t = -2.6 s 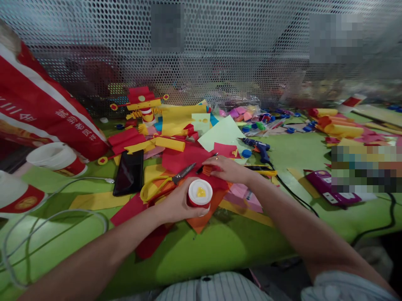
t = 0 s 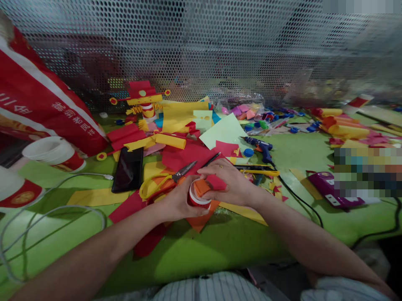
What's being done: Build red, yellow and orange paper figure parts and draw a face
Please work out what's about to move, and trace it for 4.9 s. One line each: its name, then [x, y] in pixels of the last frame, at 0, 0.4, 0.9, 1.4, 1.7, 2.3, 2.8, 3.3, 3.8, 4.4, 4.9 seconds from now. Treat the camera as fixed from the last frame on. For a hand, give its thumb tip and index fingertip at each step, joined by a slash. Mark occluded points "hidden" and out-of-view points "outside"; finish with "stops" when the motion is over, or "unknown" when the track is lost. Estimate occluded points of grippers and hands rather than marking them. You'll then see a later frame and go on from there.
red and white paper cup: [199, 196] [202, 201] [202, 201] [201, 202] [201, 202] [201, 202] [201, 202] [202, 203] [203, 202] [204, 204] [202, 200]
left hand: [211, 213]/[204, 180] [187, 207]/[196, 199] [190, 204]/[198, 198] [188, 200]/[196, 201] [188, 200]/[197, 201] [189, 200]/[195, 201] [188, 200]/[197, 201] [193, 200]/[194, 203] [195, 197]/[192, 203] [194, 200]/[201, 198] [200, 207]/[197, 182]
right hand: [201, 198]/[195, 176] [202, 196]/[197, 174] [202, 196]/[198, 174] [221, 205]/[213, 200] [215, 209]/[208, 204] [212, 205]/[209, 200] [209, 208]/[215, 202] [204, 217]/[216, 204] [204, 222]/[216, 203] [211, 207]/[210, 197] [212, 199]/[206, 175]

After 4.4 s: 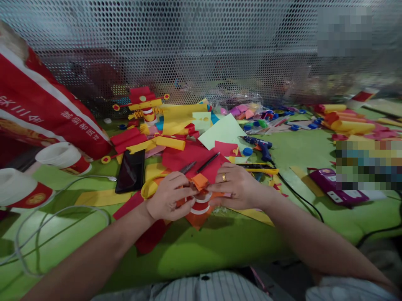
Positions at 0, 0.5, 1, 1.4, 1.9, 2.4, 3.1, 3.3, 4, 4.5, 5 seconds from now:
left hand: [191, 198]/[198, 196] [197, 205]/[194, 181] [197, 207]/[190, 170] [198, 207]/[193, 176] [191, 205]/[197, 192] [191, 204]/[200, 191] [188, 199]/[197, 196] [187, 199]/[198, 195] [190, 200]/[198, 198] [198, 204]/[198, 189] [203, 207]/[191, 165]
right hand: [208, 205]/[207, 195] [207, 197]/[202, 174] [202, 190]/[199, 172] [207, 192]/[199, 162] [218, 186]/[218, 191] [212, 196]/[206, 194] [209, 200]/[209, 198] [208, 201]/[209, 197] [207, 201]/[209, 198] [214, 192]/[220, 195] [203, 191]/[199, 168]

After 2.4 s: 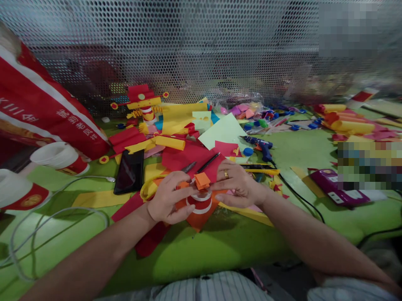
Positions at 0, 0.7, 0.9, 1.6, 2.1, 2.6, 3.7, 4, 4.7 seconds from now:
red and white paper cup: [200, 200] [201, 202] [201, 202] [201, 203] [202, 199] [201, 198] [202, 185] stops
folded orange paper spring: [202, 181] [202, 185] [202, 184] [202, 184] [203, 184] [203, 184] [208, 170] [206, 170] [203, 172]
red and yellow paper hat: [168, 143] [168, 143] [168, 143] [168, 143] [168, 143] [168, 143] [167, 143] [168, 142] [170, 134]
left hand: [192, 206]/[201, 192] [188, 201]/[197, 197] [187, 201]/[199, 196] [191, 202]/[198, 199] [198, 206]/[199, 190] [203, 208]/[191, 166] [153, 141]/[153, 139] [159, 136]/[160, 142] [168, 136]/[163, 140]
right hand: [214, 198]/[207, 195] [210, 202]/[210, 200] [209, 203]/[209, 198] [208, 203]/[210, 199] [215, 194]/[222, 197] [203, 192]/[200, 169] [206, 197]/[199, 170] stops

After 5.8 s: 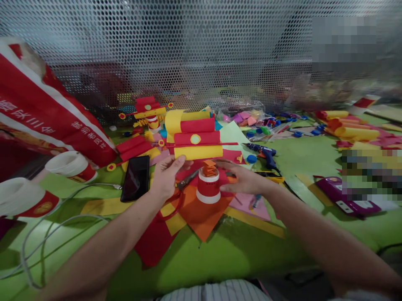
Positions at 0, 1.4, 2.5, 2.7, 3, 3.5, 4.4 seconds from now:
red and white paper cup: [209, 186] [198, 193] stops
folded orange paper spring: [210, 169] [213, 179] stops
red and yellow paper hat: [197, 140] [177, 130] [167, 123] [174, 126] [172, 136] [148, 141] [115, 136]
left hand: [187, 158]/[185, 161] [176, 150]/[174, 154] [166, 145]/[166, 149] [171, 146]/[170, 151] [170, 154]/[167, 158] [151, 160]/[148, 164] [125, 156]/[120, 163]
right hand: [216, 190]/[208, 167] [195, 144]/[194, 142] [265, 169]/[267, 173] unknown

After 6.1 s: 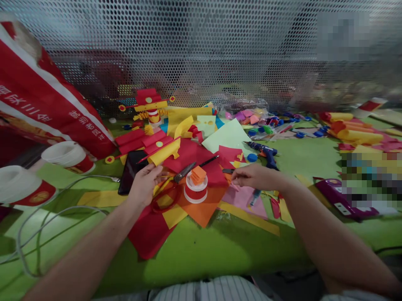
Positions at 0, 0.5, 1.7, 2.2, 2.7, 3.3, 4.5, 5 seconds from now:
red and white paper cup: [196, 188] [196, 188] [196, 188] [196, 188] [196, 188] [196, 188] [200, 139] [200, 143]
folded orange paper spring: [198, 175] [198, 175] [198, 175] [198, 175] [198, 175] [198, 175] [202, 126] [200, 134]
red and yellow paper hat: [160, 146] [159, 147] [160, 128] [167, 135] [169, 130] [157, 130] [159, 150] [166, 152]
white marker with black cap: hidden hidden hidden hidden [201, 136] [248, 154] [221, 153] [243, 152]
left hand: [165, 168]/[161, 166] [173, 174]/[168, 170] [174, 148]/[165, 147] [179, 151]/[172, 152] [170, 140]/[164, 147] [153, 138]/[149, 143] [159, 161]/[155, 159] [168, 164]/[165, 166]
right hand: [234, 179]/[233, 184] [292, 132]/[288, 121] [210, 147]/[200, 146] [204, 145]/[199, 146] [201, 139]/[199, 137] [232, 138]/[239, 135] [196, 141]/[202, 132] [228, 133]/[229, 136]

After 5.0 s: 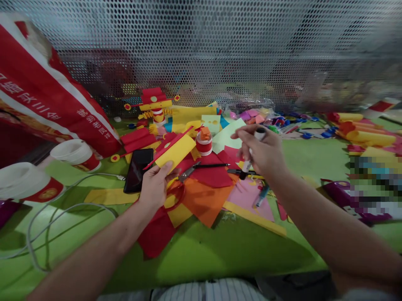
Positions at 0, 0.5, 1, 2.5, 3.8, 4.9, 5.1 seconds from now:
red and yellow paper hat: [173, 150] [199, 163] [209, 171] [208, 175] [210, 174] [209, 173] [192, 166]
white marker with black cap: [252, 152] [232, 202] [225, 196] [228, 211] [231, 212] [230, 211] [253, 202]
left hand: [175, 163]/[172, 165] [198, 179]/[200, 182] [207, 184]/[204, 196] [203, 195]/[205, 191] [203, 179]/[195, 194] [202, 176]/[192, 194] [194, 172]/[184, 190]
right hand: [236, 133]/[236, 135] [252, 198]/[229, 201] [242, 197]/[225, 195] [213, 212]/[209, 208] [216, 212]/[208, 213] [218, 208]/[210, 208] [241, 193]/[231, 196]

